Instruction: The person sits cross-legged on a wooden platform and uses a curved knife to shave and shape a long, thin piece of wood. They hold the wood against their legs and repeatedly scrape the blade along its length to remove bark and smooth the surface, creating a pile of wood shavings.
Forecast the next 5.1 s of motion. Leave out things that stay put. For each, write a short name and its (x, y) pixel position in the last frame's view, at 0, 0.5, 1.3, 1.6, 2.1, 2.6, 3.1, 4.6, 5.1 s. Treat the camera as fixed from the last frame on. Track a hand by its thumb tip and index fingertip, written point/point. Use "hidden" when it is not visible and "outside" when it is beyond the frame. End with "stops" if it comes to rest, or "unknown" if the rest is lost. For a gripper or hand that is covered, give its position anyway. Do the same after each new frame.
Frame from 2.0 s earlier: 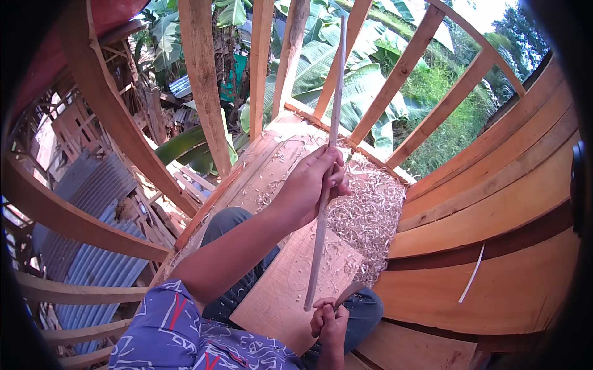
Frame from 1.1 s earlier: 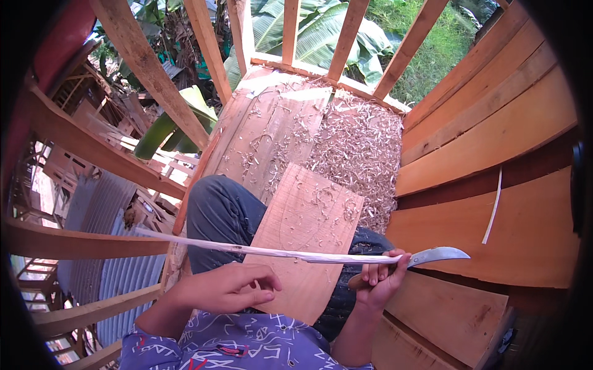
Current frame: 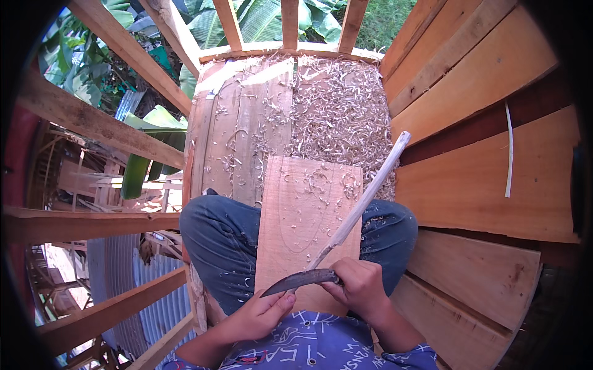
curved knife with wooden handle: (320, 277) (330, 253) (338, 254) (342, 250) (331, 264) (346, 254) (348, 252) (323, 243) (333, 239)
thin wooden stick: (338, 237) (330, 227) (334, 231) (340, 229) (332, 227) (340, 232) (351, 230) (327, 210) (332, 216)
left hand: (291, 294)/(288, 308) (294, 287)/(289, 305) (294, 301)/(290, 314) (294, 299)/(288, 313) (295, 292)/(289, 307) (295, 298)/(291, 312) (296, 295)/(290, 311) (283, 273)/(274, 291) (282, 279)/(273, 299)
right hand: (325, 269)/(343, 267) (327, 279)/(340, 268) (351, 287)/(350, 267) (345, 280)/(355, 261) (348, 285)/(352, 269) (352, 284)/(351, 280) (341, 272)/(353, 264) (332, 285)/(328, 283) (332, 273)/(335, 278)

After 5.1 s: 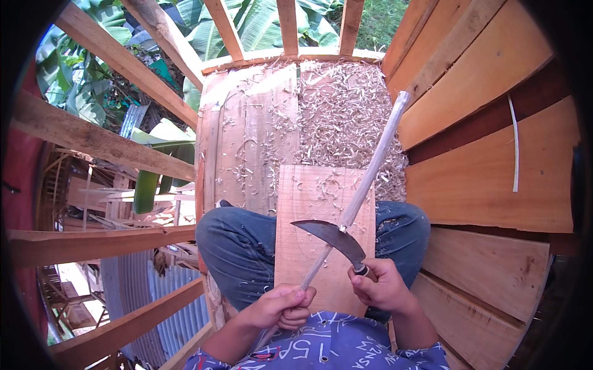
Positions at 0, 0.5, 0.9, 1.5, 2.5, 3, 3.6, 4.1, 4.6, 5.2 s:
curved knife with wooden handle: (347, 245) (356, 246) (361, 249) (400, 222) (422, 210) (423, 137) (323, 161) (282, 218) (342, 181) (361, 181)
thin wooden stick: (346, 223) (350, 222) (365, 226) (271, 302) (291, 180) (242, 142) (241, 251) (186, 286) hidden hidden
short thin wooden stick: hidden hidden hidden (367, 262) (390, 244) (398, 167) (277, 217) (184, 258) (231, 327) hidden
left hand: (300, 288)/(292, 307) (304, 292)/(297, 311) (307, 286)/(301, 307) (283, 260)/(281, 277) (241, 128)/(262, 127) (219, 153)/(220, 148) (224, 199)/(251, 201) (195, 271)/(190, 278) (234, 334)/(230, 334) (241, 329)/(230, 325)
right hand: (349, 278)/(352, 283) (355, 287)/(355, 293) (350, 277)/(359, 279) (383, 248)/(387, 255) (393, 245)/(410, 241) (402, 177)/(415, 177) (290, 226)/(308, 210) (264, 266)/(279, 254) (319, 220)/(332, 215) (343, 215)/(351, 213)

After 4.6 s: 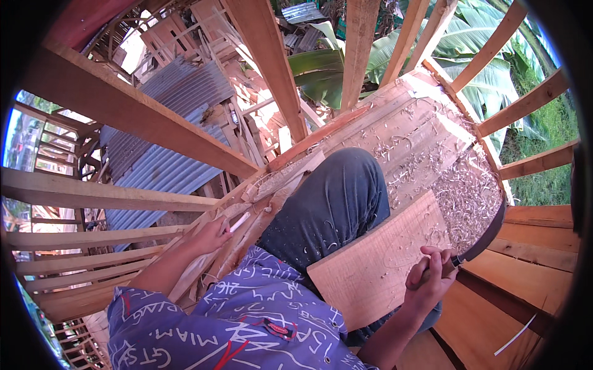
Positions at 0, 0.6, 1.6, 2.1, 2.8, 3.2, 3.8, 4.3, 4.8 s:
curved knife with wooden handle: (473, 251) (463, 259) (467, 257) (466, 263) (458, 255) (459, 267) (458, 269) (451, 273) (459, 274)
wide pointed piece of wood: hidden hidden (246, 197) (246, 197) (246, 197) (263, 190) (275, 182) (392, 129) (513, 253)
rough wood offcut strip: (287, 175) (287, 175) (287, 175) (279, 187) (247, 239) hidden hidden hidden hidden
left hand: (232, 232)/(227, 227) (237, 233)/(232, 219) (216, 254)/(202, 230) (238, 226)/(233, 212) (192, 260)/(188, 247) (265, 214)/(260, 211) (275, 215)/(265, 210) (327, 177)/(320, 163) (466, 242)/(467, 227)
right hand: (437, 252)/(442, 258) (431, 263)/(435, 267) (444, 258)/(438, 260) (441, 265)/(441, 266) (432, 260)/(433, 259) (431, 271)/(432, 275) (430, 272)/(430, 277) (424, 275)/(426, 281) (417, 274)/(428, 274)

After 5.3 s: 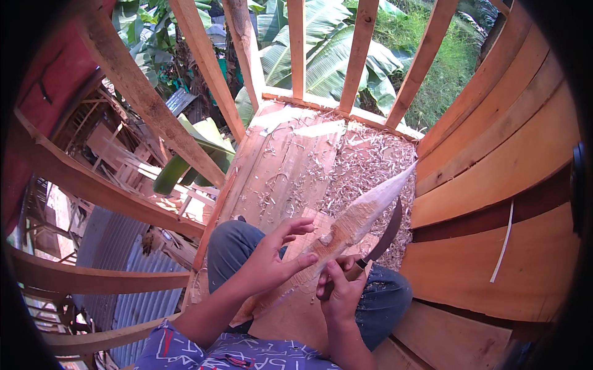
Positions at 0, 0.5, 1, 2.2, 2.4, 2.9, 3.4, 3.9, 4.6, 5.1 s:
curved knife with wooden handle: (376, 251) (387, 251) (384, 261) (332, 298) (379, 282) (361, 296) (358, 294) (370, 300) (345, 305) (341, 308)
wide pointed piece of wood: (329, 243) (302, 227) (280, 245) (376, 229) (383, 239) (403, 250) (408, 248) (414, 255) (423, 249) (433, 256)
left hand: (313, 258)/(309, 221) (271, 322)/(256, 278) (255, 319)/(242, 301) (303, 319)/(300, 309) (300, 326)/(297, 308) (293, 318)/(287, 295) (299, 316)/(289, 291) (310, 332)/(310, 303) (304, 335)/(319, 316) (304, 341)/(317, 327)
right hand: (329, 262)/(346, 264) (348, 261)/(359, 266) (349, 276)/(356, 282) (339, 306)/(350, 305) (372, 294)/(379, 300) (351, 305)/(370, 314) (356, 299)/(376, 307) (332, 305)/(335, 300) (361, 304)/(364, 314) (364, 302)/(366, 313)

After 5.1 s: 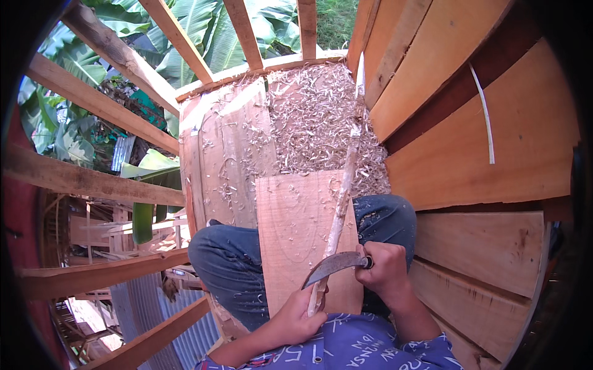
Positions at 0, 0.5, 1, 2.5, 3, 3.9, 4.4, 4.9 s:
curved knife with wooden handle: (344, 261) (411, 205) (344, 247) (349, 250) (415, 184) (350, 238) (348, 233) (359, 215)
wide pointed piece of wood: (346, 185) (389, 201) (350, 180) (362, 180) (370, 206) (357, 190) (352, 189) (345, 185)
left hand: (324, 312)/(328, 293) (330, 320)/(329, 294) (310, 292)/(292, 265) (320, 294)/(317, 286) (323, 315)/(321, 306) (317, 302)/(311, 292) (314, 298)/(310, 287) (309, 300)/(304, 289)
right hand: (364, 244)/(372, 254) (405, 212)/(410, 223) (358, 237)/(371, 249) (358, 244)/(372, 256) (409, 198)/(414, 210) (368, 234)/(375, 243) (354, 232)/(375, 241) (356, 228)/(385, 232)

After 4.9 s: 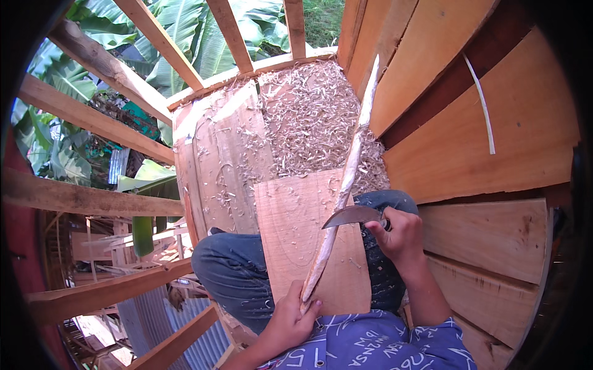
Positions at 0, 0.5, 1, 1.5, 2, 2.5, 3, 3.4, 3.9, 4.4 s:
curved knife with wooden handle: (362, 215) (363, 220) (396, 197) (390, 214) (388, 198) (342, 248) (380, 201) (367, 193) (380, 210) (358, 238)
wide pointed piece of wood: (347, 185) (351, 188) (378, 200) (350, 166) (362, 182) (348, 171) (342, 162) (347, 176) (363, 192) (345, 185)
left hand: (318, 303)/(312, 293) (324, 306)/(314, 296) (335, 322)/(335, 312) (314, 316)/(323, 308) (323, 326)/(324, 307) (316, 312)/(319, 305) (306, 293)/(296, 277) (305, 298)/(278, 274) (333, 279)/(312, 252) (323, 283)/(294, 273)
right hand: (361, 228)/(389, 230) (360, 227)/(389, 228) (390, 201)/(401, 220) (378, 224)/(393, 231) (380, 217)/(403, 220) (346, 248)/(380, 238) (370, 211)/(358, 213) (327, 228)/(324, 211) (335, 248)/(338, 239) (370, 228)/(382, 239)

